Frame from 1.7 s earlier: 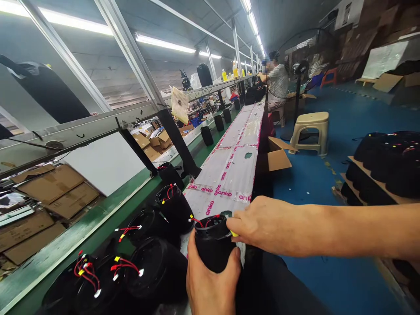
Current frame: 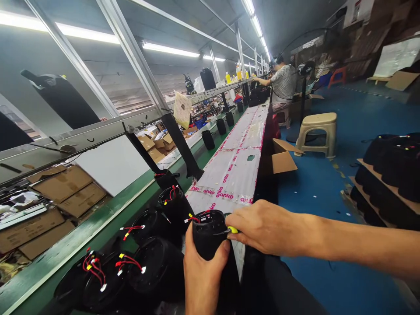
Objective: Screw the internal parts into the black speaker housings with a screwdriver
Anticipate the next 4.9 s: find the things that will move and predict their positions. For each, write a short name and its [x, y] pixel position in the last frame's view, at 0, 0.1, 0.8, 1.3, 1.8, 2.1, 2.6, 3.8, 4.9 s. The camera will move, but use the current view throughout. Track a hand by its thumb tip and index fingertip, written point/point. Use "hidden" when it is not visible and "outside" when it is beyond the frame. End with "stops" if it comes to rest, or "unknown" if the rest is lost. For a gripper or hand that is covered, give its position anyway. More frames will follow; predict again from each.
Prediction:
yellow and black utility knife: [233, 230] [232, 230] [234, 232] [231, 233] [235, 223] [233, 222] [231, 227] [236, 216] [240, 230]
right hand: [232, 237]/[235, 231] [231, 236]/[235, 231] [234, 231]/[237, 232] [239, 227]/[236, 229] [226, 228]/[229, 221] [228, 228]/[234, 220] [226, 230]/[232, 223] [226, 222]/[227, 218] [243, 230]/[247, 230]

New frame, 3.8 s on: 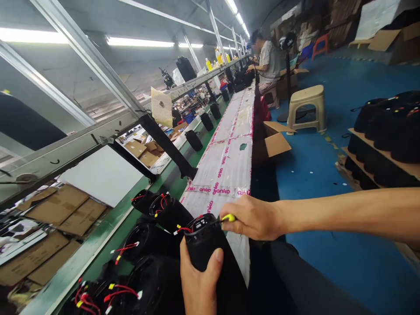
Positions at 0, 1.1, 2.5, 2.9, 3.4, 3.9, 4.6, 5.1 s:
black speaker housing with red wires: [203, 245] [215, 242] [211, 241] [204, 245] stops
yellow and black utility knife: [230, 218] [236, 232] [229, 232] [234, 236] [226, 237] stops
left hand: [212, 242]/[193, 227] [228, 241]/[195, 226] [224, 241]/[198, 227] [218, 242]/[199, 230] [219, 240]/[188, 232] stops
right hand: [220, 228]/[221, 221] [239, 232]/[243, 231] [242, 228]/[239, 233] [224, 243]/[231, 234] [229, 237]/[233, 236] [238, 225]/[237, 233] [235, 229]/[237, 235] [238, 225]/[235, 233]

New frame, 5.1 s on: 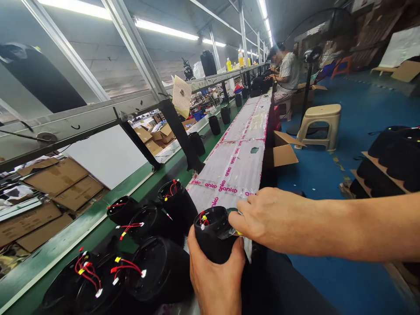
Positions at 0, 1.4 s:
right hand: [252, 221]/[250, 229] [241, 237]/[249, 232]

